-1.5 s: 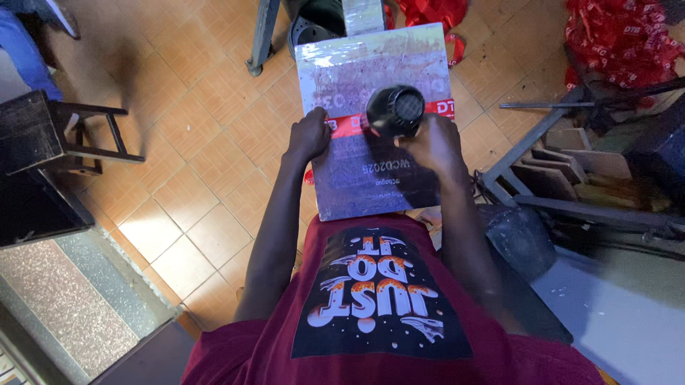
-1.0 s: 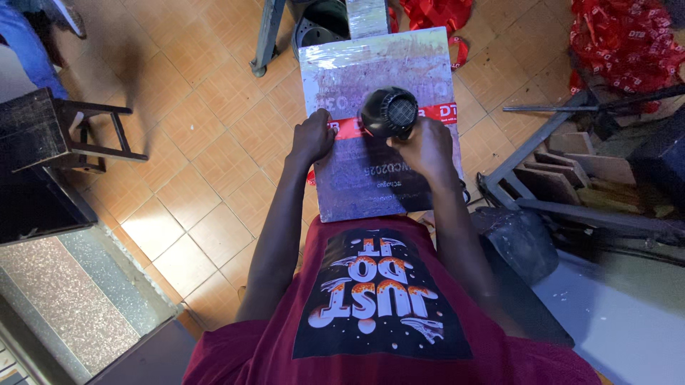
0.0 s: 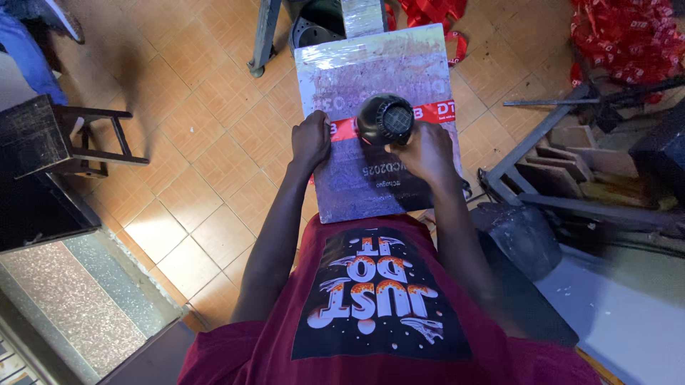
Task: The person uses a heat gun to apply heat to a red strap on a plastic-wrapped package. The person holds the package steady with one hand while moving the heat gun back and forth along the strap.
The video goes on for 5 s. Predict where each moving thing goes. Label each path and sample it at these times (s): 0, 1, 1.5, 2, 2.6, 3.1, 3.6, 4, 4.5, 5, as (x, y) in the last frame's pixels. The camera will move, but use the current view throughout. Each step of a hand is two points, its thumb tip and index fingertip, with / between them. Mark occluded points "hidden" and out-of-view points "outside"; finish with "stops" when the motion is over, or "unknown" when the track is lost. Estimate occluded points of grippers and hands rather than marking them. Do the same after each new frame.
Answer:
black heat gun: (386, 120) (437, 117) (412, 122) (398, 126) (381, 121) (388, 133) (414, 123) (405, 123) (408, 125) (427, 115)
red printed strap: (349, 128) (377, 132) (369, 130) (358, 131) (347, 133) (350, 131) (366, 130) (364, 130) (365, 131) (372, 114)
left hand: (326, 120)/(325, 123) (351, 138)/(346, 131) (330, 130)/(324, 128) (333, 139)/(326, 127) (332, 141)/(324, 128) (331, 140)/(324, 127) (333, 137)/(324, 126) (338, 132)/(326, 127) (330, 128)/(325, 126) (332, 108)/(332, 109)
right hand: (389, 148)/(403, 141) (431, 145)/(448, 145) (411, 148)/(431, 142) (396, 154)/(415, 145) (380, 148)/(396, 139) (383, 157)/(403, 154) (408, 151)/(429, 147) (407, 149)/(421, 142) (412, 153)/(424, 136) (419, 139)/(430, 140)

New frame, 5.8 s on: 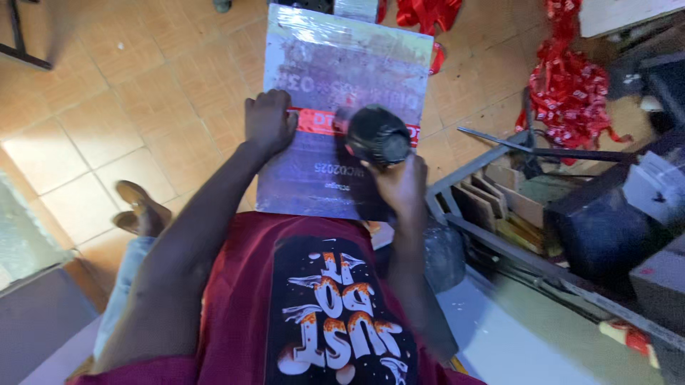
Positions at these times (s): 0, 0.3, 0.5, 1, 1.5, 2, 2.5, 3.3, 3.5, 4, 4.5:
black heat gun: (378, 137) (375, 141) (396, 137) (405, 149) (385, 146) (379, 143) (387, 141) (392, 150) (405, 139) (380, 139) (409, 151)
red printed strap: (326, 122) (320, 124) (339, 123) (343, 127) (333, 125) (328, 124) (332, 123) (340, 126) (346, 126) (326, 122) (355, 128)
left hand: (295, 116)/(287, 105) (304, 120)/(296, 112) (313, 118)/(304, 109) (305, 120)/(302, 115) (306, 115)/(301, 110) (307, 120)/(299, 110) (306, 117)/(300, 109) (310, 118)/(303, 111) (310, 118)/(303, 111) (311, 118)/(306, 109) (342, 126)/(338, 114)
right hand: (368, 164)/(384, 159) (365, 160)/(378, 155) (384, 161)/(402, 163) (394, 170)/(409, 172) (378, 171)/(394, 172) (366, 165)/(385, 166) (374, 163)/(397, 168) (385, 173)/(402, 175) (398, 164)/(411, 169) (369, 163)/(392, 162) (403, 176)/(420, 176)

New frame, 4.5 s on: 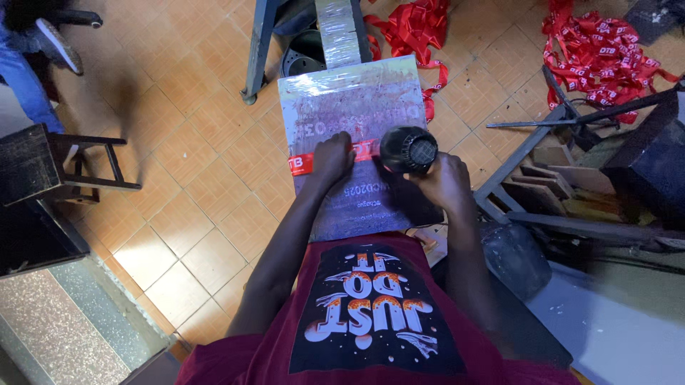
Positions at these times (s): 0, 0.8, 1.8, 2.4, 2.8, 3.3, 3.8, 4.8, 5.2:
black heat gun: (408, 151) (407, 140) (386, 150) (390, 144) (401, 147) (413, 138) (396, 136) (384, 147) (385, 151)
red printed strap: (365, 151) (359, 151) (346, 152) (349, 152) (360, 151) (368, 152) (359, 152) (347, 154) (349, 154)
left hand: (353, 153)/(347, 144) (328, 151)/(319, 146) (324, 150)/(318, 148) (325, 150)/(321, 148) (329, 153)/(322, 148) (357, 151)/(349, 145) (334, 152)/(328, 148) (328, 153)/(324, 148) (326, 147)/(324, 147)
right hand: (409, 173)/(426, 169) (410, 164)/(425, 162) (389, 173)/(405, 167) (389, 169)/(407, 162) (404, 168)/(418, 167) (412, 167)/(428, 167) (400, 162)/(410, 159) (387, 172)/(399, 167) (390, 177)/(402, 169)

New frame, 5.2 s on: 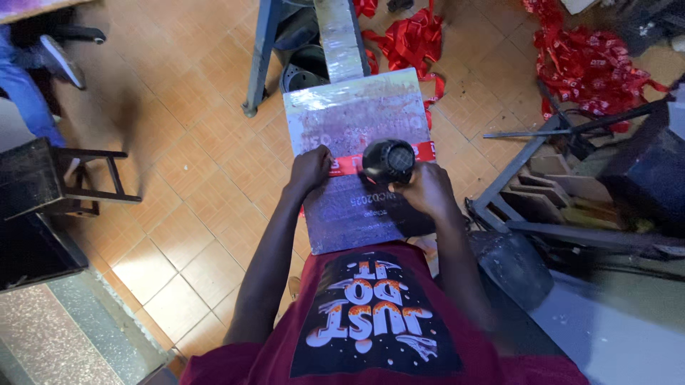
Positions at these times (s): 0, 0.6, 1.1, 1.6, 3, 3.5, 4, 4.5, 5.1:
black heat gun: (389, 161) (380, 160) (407, 155) (408, 157) (404, 160) (400, 154) (404, 158) (412, 145) (396, 153)
red printed strap: (352, 165) (344, 165) (363, 163) (358, 165) (364, 164) (360, 166) (364, 164) (369, 158) (356, 162)
left hand: (329, 159)/(327, 158) (329, 157)/(328, 159) (350, 165)/(345, 156) (330, 168)/(326, 164) (346, 167)/(333, 162) (344, 168)/(335, 161) (350, 167)/(344, 160) (351, 163)/(349, 154) (331, 167)/(324, 162)
right hand: (394, 187)/(405, 180) (383, 184)/(397, 177) (407, 179)/(421, 177) (405, 181)/(421, 179) (410, 180)/(419, 176) (403, 177)/(418, 176) (408, 181)/(420, 177) (414, 171)/(426, 167) (403, 178)/(412, 174)

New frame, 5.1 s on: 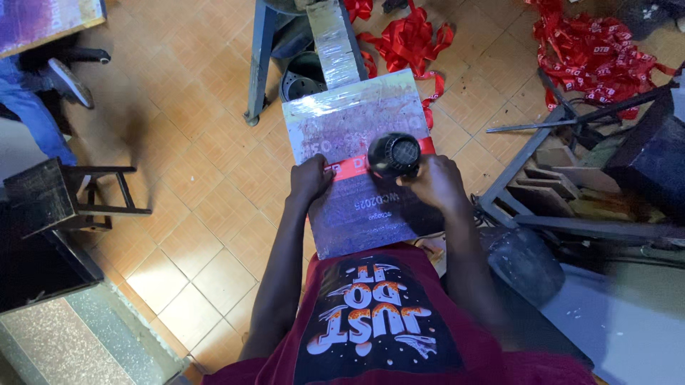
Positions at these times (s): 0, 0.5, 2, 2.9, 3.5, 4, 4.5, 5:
black heat gun: (394, 155) (399, 150) (398, 159) (400, 156) (386, 150) (389, 150) (403, 157) (410, 164)
left hand: (331, 172)/(324, 167) (336, 171)/(325, 166) (350, 173)/(342, 164) (334, 171)/(327, 166) (336, 174)/(327, 164) stops
right hand: (401, 180)/(411, 175) (403, 176)/(415, 171) (403, 186)/(414, 180) (405, 180)/(417, 176) (391, 176)/(404, 172) (393, 176)/(407, 172) (406, 185)/(419, 178) (414, 186)/(429, 182)

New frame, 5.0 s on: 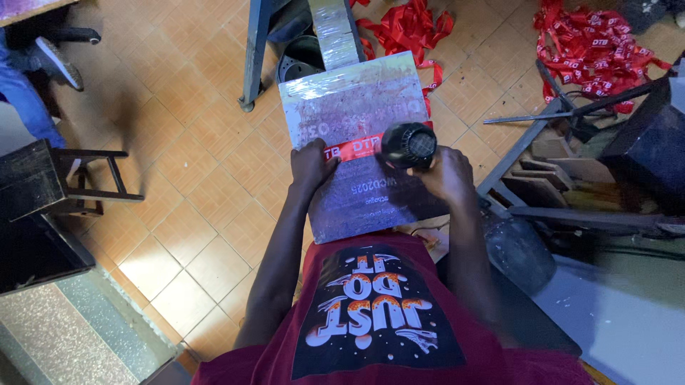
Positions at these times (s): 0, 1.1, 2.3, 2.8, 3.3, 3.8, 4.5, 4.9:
black heat gun: (408, 147) (402, 136) (386, 145) (392, 138) (402, 139) (417, 134) (392, 140) (387, 139)
red printed strap: (365, 147) (362, 149) (350, 156) (354, 156) (360, 155) (368, 159) (355, 156) (350, 157)
left hand: (336, 161)/(324, 150) (339, 161)/(332, 153) (331, 159)/(327, 160) (330, 161)/(326, 161) (333, 162)/(329, 161) (344, 172)/(343, 168) (328, 167)/(320, 161) (326, 170)/(319, 161)
right hand: (412, 168)/(426, 166) (405, 161)/(419, 155) (390, 168)/(405, 162) (394, 161)/(409, 158) (408, 161)/(421, 158) (423, 157)/(434, 157) (402, 161)/(412, 156) (394, 161)/(408, 155)

